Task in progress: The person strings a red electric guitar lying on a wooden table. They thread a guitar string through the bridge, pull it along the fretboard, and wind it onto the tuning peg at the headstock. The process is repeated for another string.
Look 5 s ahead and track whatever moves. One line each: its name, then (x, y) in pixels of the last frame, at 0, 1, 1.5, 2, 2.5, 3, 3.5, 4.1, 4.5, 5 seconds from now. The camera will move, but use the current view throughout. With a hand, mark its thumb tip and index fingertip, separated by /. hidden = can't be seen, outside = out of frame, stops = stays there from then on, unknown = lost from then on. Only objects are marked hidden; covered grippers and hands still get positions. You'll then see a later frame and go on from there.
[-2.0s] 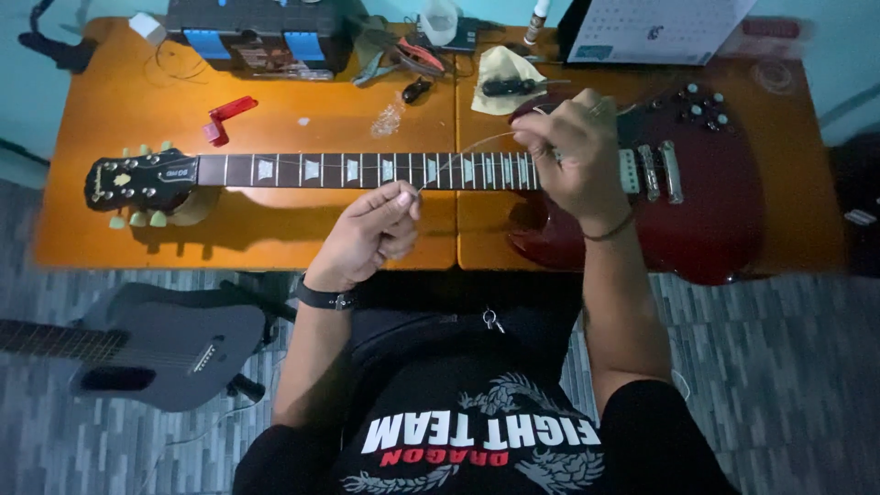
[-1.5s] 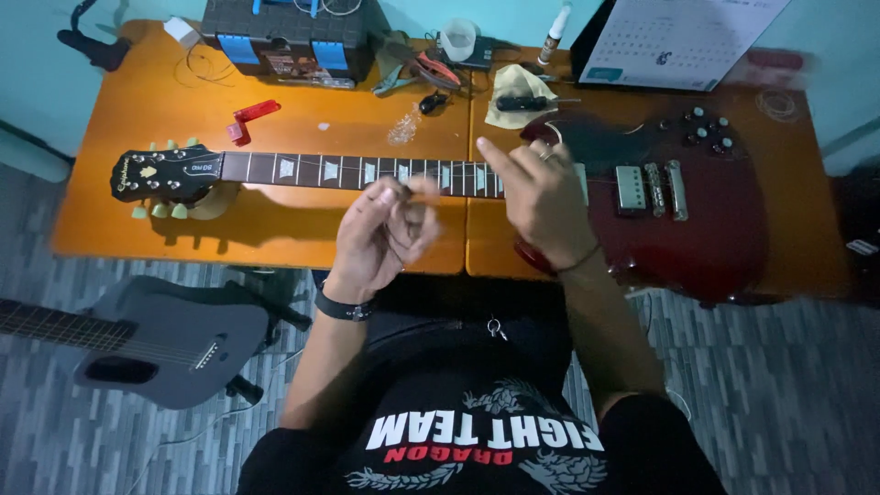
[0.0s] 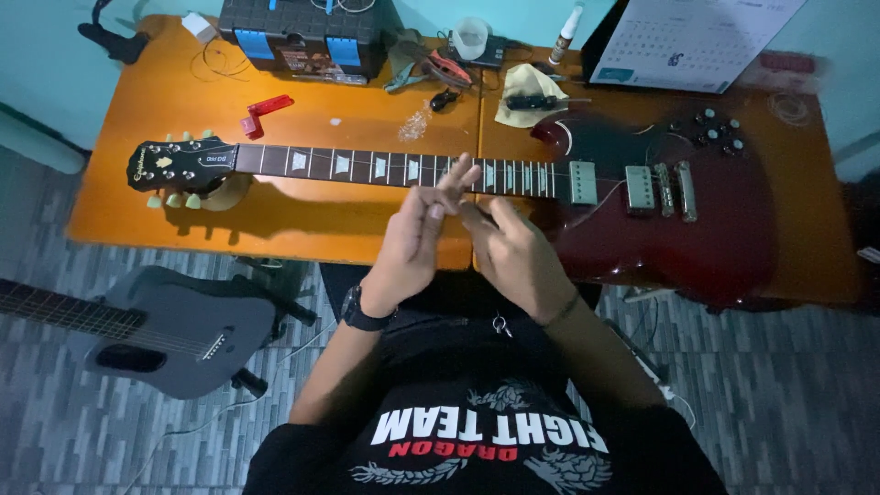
thicker metal guitar string: (516, 213) (462, 196) (457, 204) (465, 216) (453, 202) (446, 177) (443, 224) (444, 180) (427, 190) (452, 194)
left hand: (444, 203)/(457, 215) (417, 204)/(430, 210) (458, 227)/(450, 226) (430, 223)/(442, 231) (411, 204)/(422, 207) (405, 198)/(417, 201) (414, 215)/(425, 218) (413, 183)/(427, 185) (390, 183)/(403, 186) (413, 189)/(424, 190)
right hand: (470, 230)/(459, 217) (521, 172)/(515, 168) (463, 240)/(467, 245) (476, 178)/(462, 180) (509, 146)/(494, 141) (486, 188)/(479, 200) (521, 163)/(517, 186) (464, 200)/(459, 219) (472, 221)/(451, 209) (473, 170)/(459, 162)

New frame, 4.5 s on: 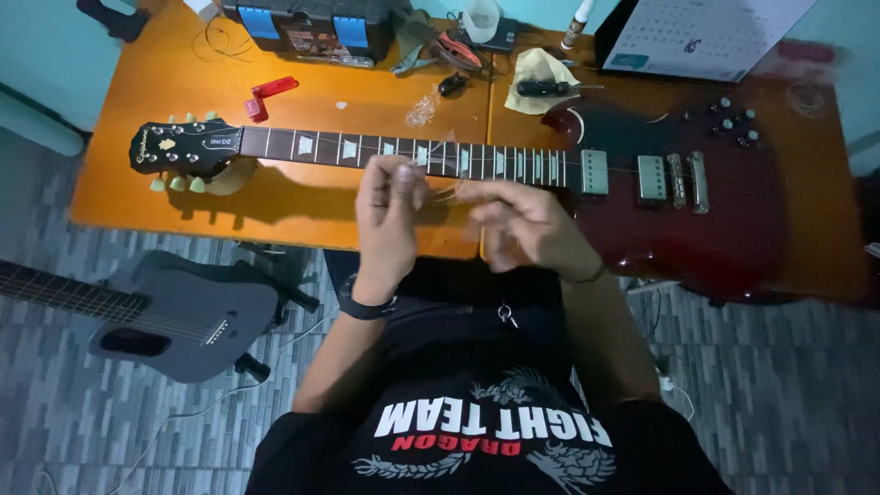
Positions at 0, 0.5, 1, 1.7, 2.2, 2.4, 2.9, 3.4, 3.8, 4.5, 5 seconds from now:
thicker metal guitar string: (440, 176) (466, 181) (449, 195) (469, 183) (445, 182) (457, 189) (438, 182) (465, 179) (456, 172) stops
left hand: (402, 169)/(416, 171) (426, 175)/(437, 176) (403, 156)/(416, 159) (434, 173)/(449, 176) (415, 159)/(431, 162) (437, 160)/(448, 167) (401, 156)/(416, 160) (424, 172)/(438, 173) (424, 168)/(437, 171) (418, 170)/(430, 173) (424, 178)/(434, 177)
right hand: (485, 209)/(463, 196) (487, 157)/(474, 148) (459, 196)/(446, 211) (466, 175)/(473, 169) (459, 217)/(455, 207) (455, 216)/(440, 217) (476, 217)/(459, 205) (457, 210)/(452, 202) (463, 192)/(453, 197) (432, 219)/(437, 215) (449, 203)/(463, 212)

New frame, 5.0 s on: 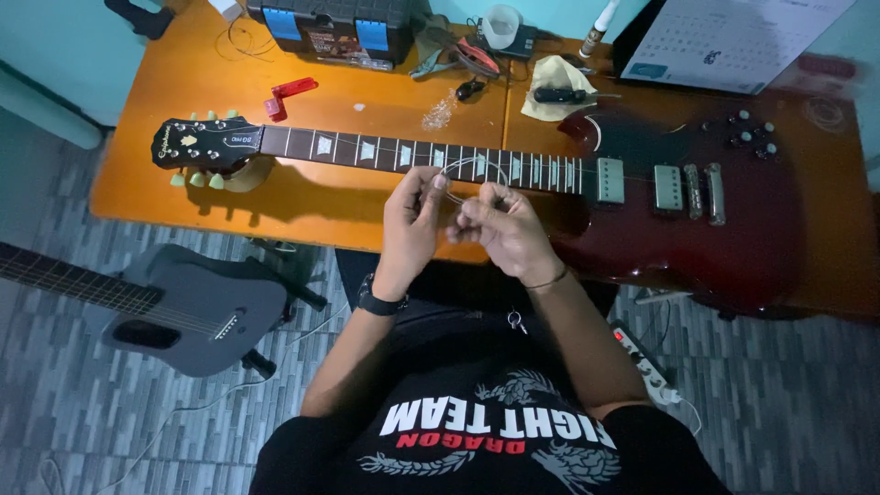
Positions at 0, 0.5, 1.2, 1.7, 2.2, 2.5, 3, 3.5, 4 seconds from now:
thicker metal guitar string: (474, 180) (463, 179) (469, 193) (455, 199) (475, 172) (506, 210) (459, 192) (444, 205) (476, 209)
left hand: (441, 180)/(450, 180) (442, 178)/(448, 185) (452, 196)/(445, 189) (463, 204)/(450, 209) (447, 193)/(453, 192) (463, 213)/(470, 199) (449, 199)/(453, 199) (445, 192)/(445, 211) (469, 213)/(456, 217)
right hand: (465, 206)/(478, 215) (483, 195)/(482, 221) (477, 202)/(474, 239) (474, 188)/(493, 230) (494, 178)/(503, 220) (509, 171)/(496, 208) (483, 192)/(466, 216) (453, 221)/(453, 216) (467, 194)/(473, 200)

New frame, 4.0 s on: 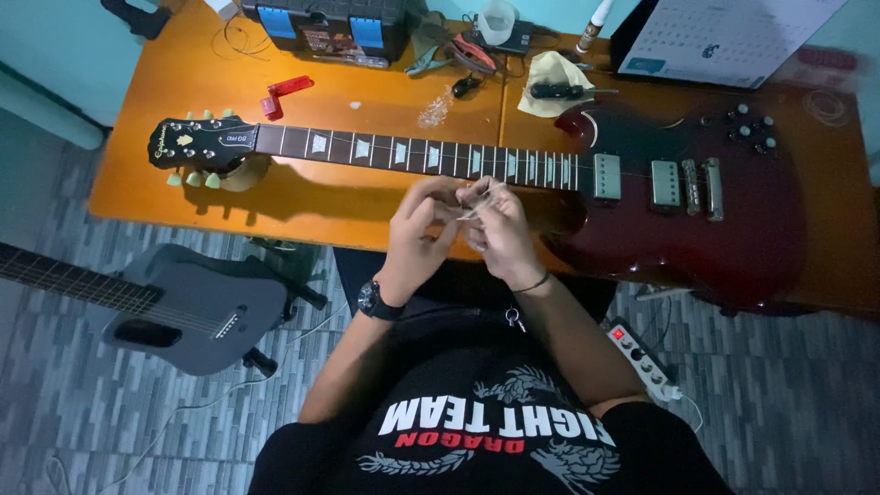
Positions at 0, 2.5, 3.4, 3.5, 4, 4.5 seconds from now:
thicker metal guitar string: (473, 206) hidden outside stops
thin metal guitar string: (411, 151) (411, 151) (452, 148) (452, 149) (465, 144) (465, 144)
left hand: (464, 210)/(451, 214) (226, 22)/(220, 16) (145, 129)/(136, 108) (153, 121)/(150, 112) (161, 117)/(164, 118) (162, 116)/(161, 114)
right hand: (463, 191)/(469, 197) (395, 153)/(392, 149) (187, 123)/(187, 116) (179, 123)/(177, 113) (177, 87)/(187, 92) (175, 112)/(177, 108)

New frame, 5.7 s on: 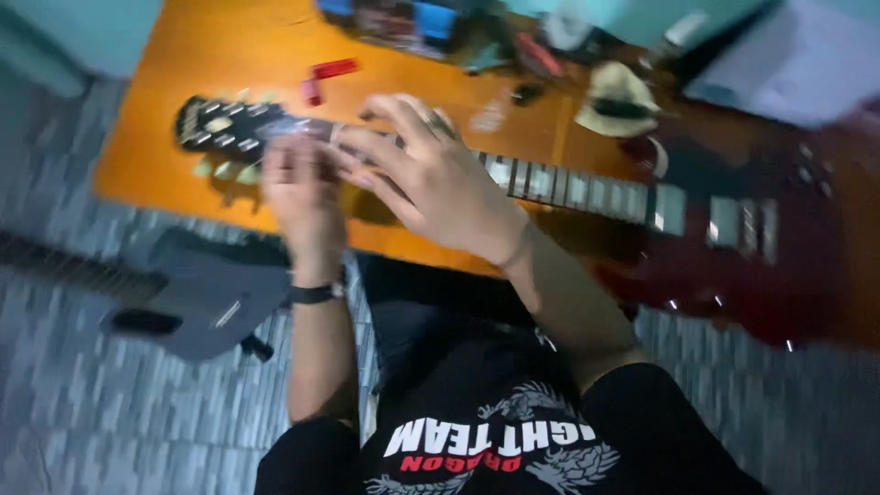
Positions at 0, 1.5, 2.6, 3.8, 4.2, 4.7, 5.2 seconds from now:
thin metal guitar string: (495, 172) (571, 178) (572, 179) (798, 232) (791, 226) (803, 236) (803, 233)
left hand: (318, 142)/(319, 141) (752, 221)/(764, 204) (766, 218)/(771, 212) (769, 233)/(763, 232) (784, 217)/(786, 223) (774, 211)/(767, 219) (777, 216)/(780, 213)
right hand: (362, 171)/(342, 139) (830, 235)/(816, 228) (825, 242)/(814, 226) (859, 260)/(857, 236) (836, 250)/(826, 217) (864, 262)/(854, 241) (837, 272)/(822, 260)

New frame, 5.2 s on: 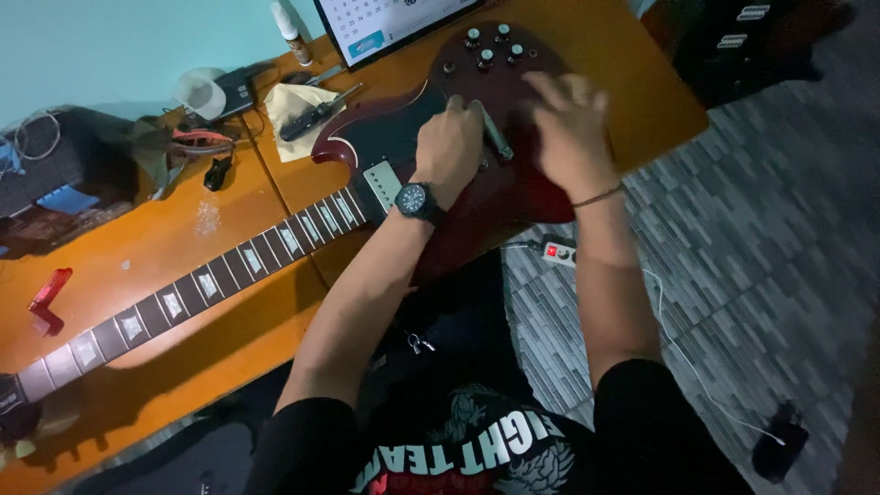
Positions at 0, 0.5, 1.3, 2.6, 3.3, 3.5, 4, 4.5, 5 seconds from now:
thin metal guitar string: (512, 117) (542, 110) (504, 119) (504, 139) (462, 96) (455, 92) (385, 174) (228, 302) (223, 360)
left hand: (470, 126)/(474, 120) (470, 131)/(474, 111) (469, 133)/(473, 120) (274, 192)/(291, 192) (397, 160)/(407, 169) (378, 174)/(390, 187) (370, 270)/(375, 280) (256, 338)/(159, 289) (182, 378)/(202, 399)
right hand: (557, 130)/(538, 129) (600, 107)/(588, 92) (512, 115)/(522, 126) (669, 64)/(652, 128) (505, 31)/(506, 35) (509, 29)/(507, 21) (483, 16)/(452, 30) (225, 320)/(227, 281) (231, 344)/(235, 338)

